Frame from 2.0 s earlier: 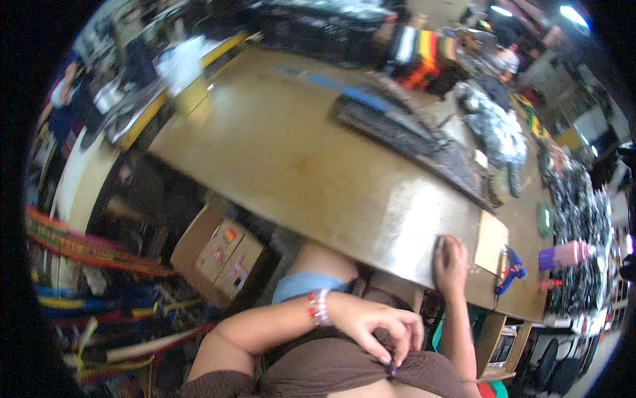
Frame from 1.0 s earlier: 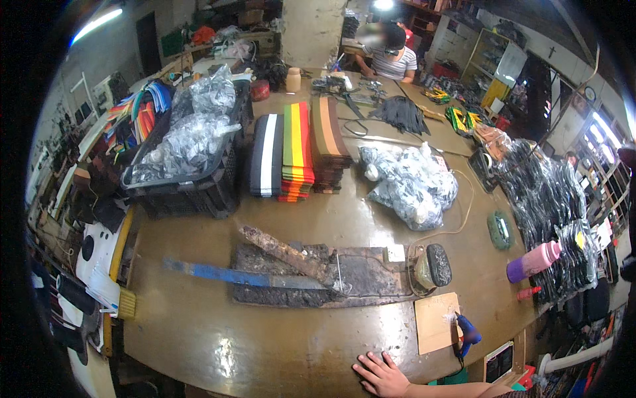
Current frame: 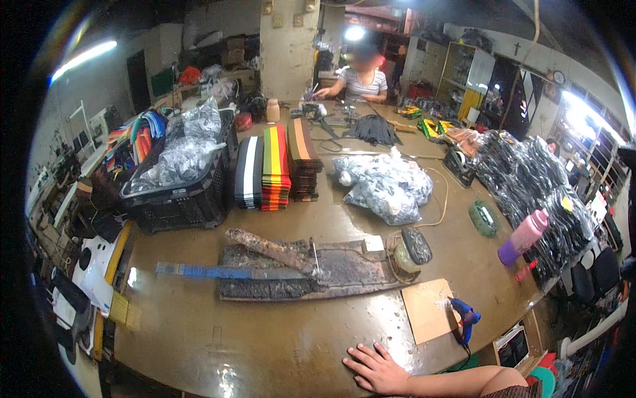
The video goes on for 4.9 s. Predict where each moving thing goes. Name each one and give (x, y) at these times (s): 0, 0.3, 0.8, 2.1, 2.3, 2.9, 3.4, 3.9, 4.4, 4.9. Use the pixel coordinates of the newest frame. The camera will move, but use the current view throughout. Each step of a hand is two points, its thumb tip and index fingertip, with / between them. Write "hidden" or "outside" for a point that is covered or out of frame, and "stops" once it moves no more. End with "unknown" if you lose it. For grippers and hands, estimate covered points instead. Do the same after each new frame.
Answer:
black and white striped strap stack: (248, 172) (248, 172) (248, 172) (248, 172) (248, 172) (248, 172) (246, 170) (235, 163) stops
left hand: (262, 377)/(264, 379) (267, 392)/(268, 392) outside outside/(415, 380) (402, 393)/(411, 376) (276, 207)/(278, 180) (274, 212)/(282, 171) (258, 204)/(266, 168) (196, 173)/(155, 184) (191, 170)/(166, 202)
right hand: (357, 380)/(346, 360) (354, 374)/(347, 356) (354, 376)/(347, 358) outside/(271, 385) outside/(269, 387) outside/(275, 390) outside/(279, 396) stops

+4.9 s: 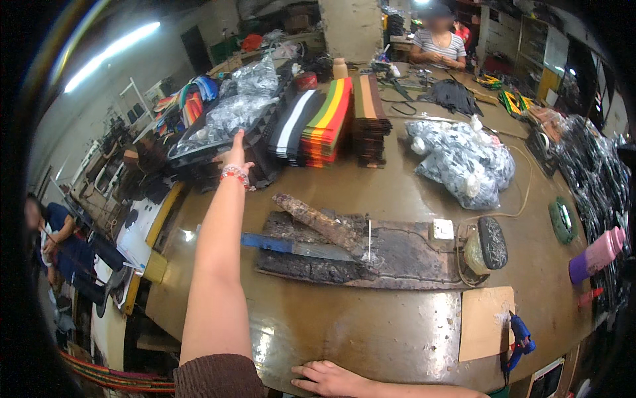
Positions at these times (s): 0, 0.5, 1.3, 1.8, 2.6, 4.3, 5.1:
left hand: (240, 129)/(215, 162) (312, 163)/(314, 158) (241, 258)/(230, 246) (235, 255)/(230, 244) (242, 253)/(237, 243) (325, 296)/(328, 289) (332, 288)/(337, 291)
right hand: (309, 388)/(296, 379) (301, 389)/(290, 374) (348, 389)/(351, 382) (550, 397)/(553, 392) outside (437, 338)/(424, 336) (463, 88)/(459, 82)

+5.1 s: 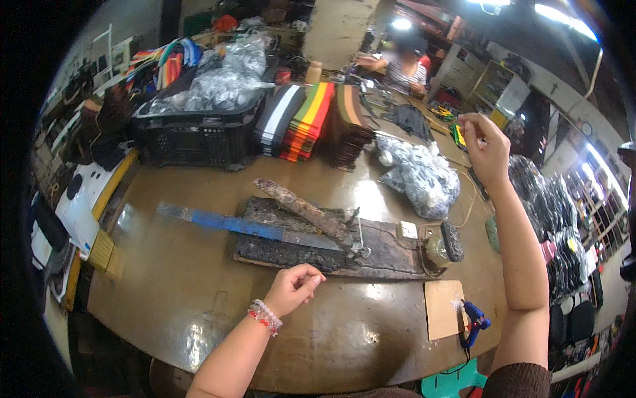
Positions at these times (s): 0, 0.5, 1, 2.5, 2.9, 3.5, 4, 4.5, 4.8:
knotted clear bag of labels: (425, 189) (425, 189) (425, 189) (387, 324) (378, 335) stops
green basket of black labels: (493, 234) (493, 234) (493, 234) (493, 234) (493, 232) (488, 250) (312, 356) (243, 351) (241, 350)
white and green inhaler stick: (501, 233) (501, 233) (501, 233) (501, 233) (500, 238) (497, 246) (317, 348) (228, 337) (218, 331)
white inhaler cap: hidden hidden hidden hidden hidden hidden (292, 344) (216, 336) (207, 337)
left hand: (317, 277)/(320, 281) (319, 272)/(322, 278) (326, 297)/(328, 296) (314, 291)/(316, 287) (306, 292)/(308, 291) (310, 292)/(311, 290) (189, 286)/(199, 277) (220, 342)/(214, 330) (214, 338)/(209, 328)
right hand: (464, 127)/(461, 122) (417, 146)/(418, 140) (456, 156)/(459, 147) (415, 293)/(409, 282) (494, 228)/(501, 219) (496, 264)/(497, 263) outside/(379, 390) (286, 381)/(276, 372) (330, 371)/(326, 357)

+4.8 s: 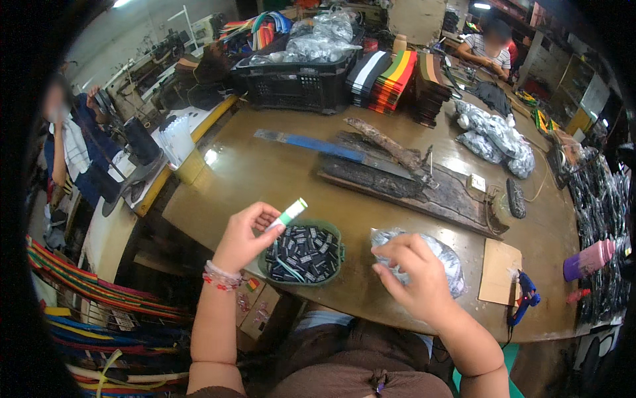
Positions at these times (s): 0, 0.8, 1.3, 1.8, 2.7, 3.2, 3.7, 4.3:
white and green inhaler stick: (288, 215) (410, 290) (420, 293) (499, 279) hidden hidden hidden hidden
white inhaler cap: (275, 226) (392, 273) (392, 290) (386, 286) (414, 309) (425, 318) (428, 320) hidden
left hand: (282, 226)/(279, 219) (391, 246)/(403, 217) (403, 281)/(385, 285) (389, 271)/(391, 290) (398, 320)/(387, 328) (434, 309)/(418, 324) (430, 314)/(422, 322) (420, 318)/(426, 322)
right hand: (377, 272)/(378, 250) (407, 283)/(380, 290) (394, 303)/(404, 293) (465, 294)/(474, 271) (546, 352)/(577, 338) (553, 349)/(588, 339) (545, 341)/(576, 333) (541, 336)/(568, 327)

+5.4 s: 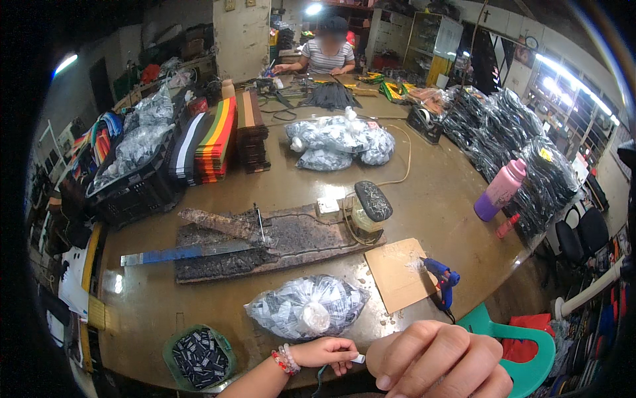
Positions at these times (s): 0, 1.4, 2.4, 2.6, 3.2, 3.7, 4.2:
white and green inhaler stick: hidden (308, 335) (307, 376) (231, 339) (168, 284) stops
white inhaler cap: (358, 358) (266, 340) (291, 380) (214, 341) (162, 279) (160, 284) (160, 284)
left hand: (355, 355)/(353, 361) (248, 327)/(270, 345) (295, 392)/(291, 380) (223, 352)/(212, 338) (166, 279)/(157, 269) outside outside
right hand: outside (327, 337)/(313, 326) (301, 382)/(296, 375) (290, 378)/(280, 361) (292, 373)/(286, 366) (290, 373)/(282, 367) (288, 373)/(280, 368)

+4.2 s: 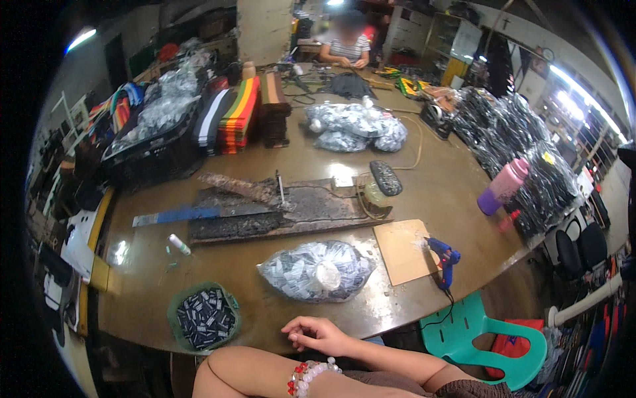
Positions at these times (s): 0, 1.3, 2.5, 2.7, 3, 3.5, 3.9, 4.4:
green basket of black labels: (205, 316) (205, 316) (215, 307) (213, 316) stops
right hand: (292, 337)/(284, 332) (290, 337)/(282, 332) (286, 338)/(282, 334) (331, 304)/(326, 295) (335, 282)/(340, 256) (325, 305)/(323, 284) (317, 306)/(318, 286) (310, 293)/(321, 278)

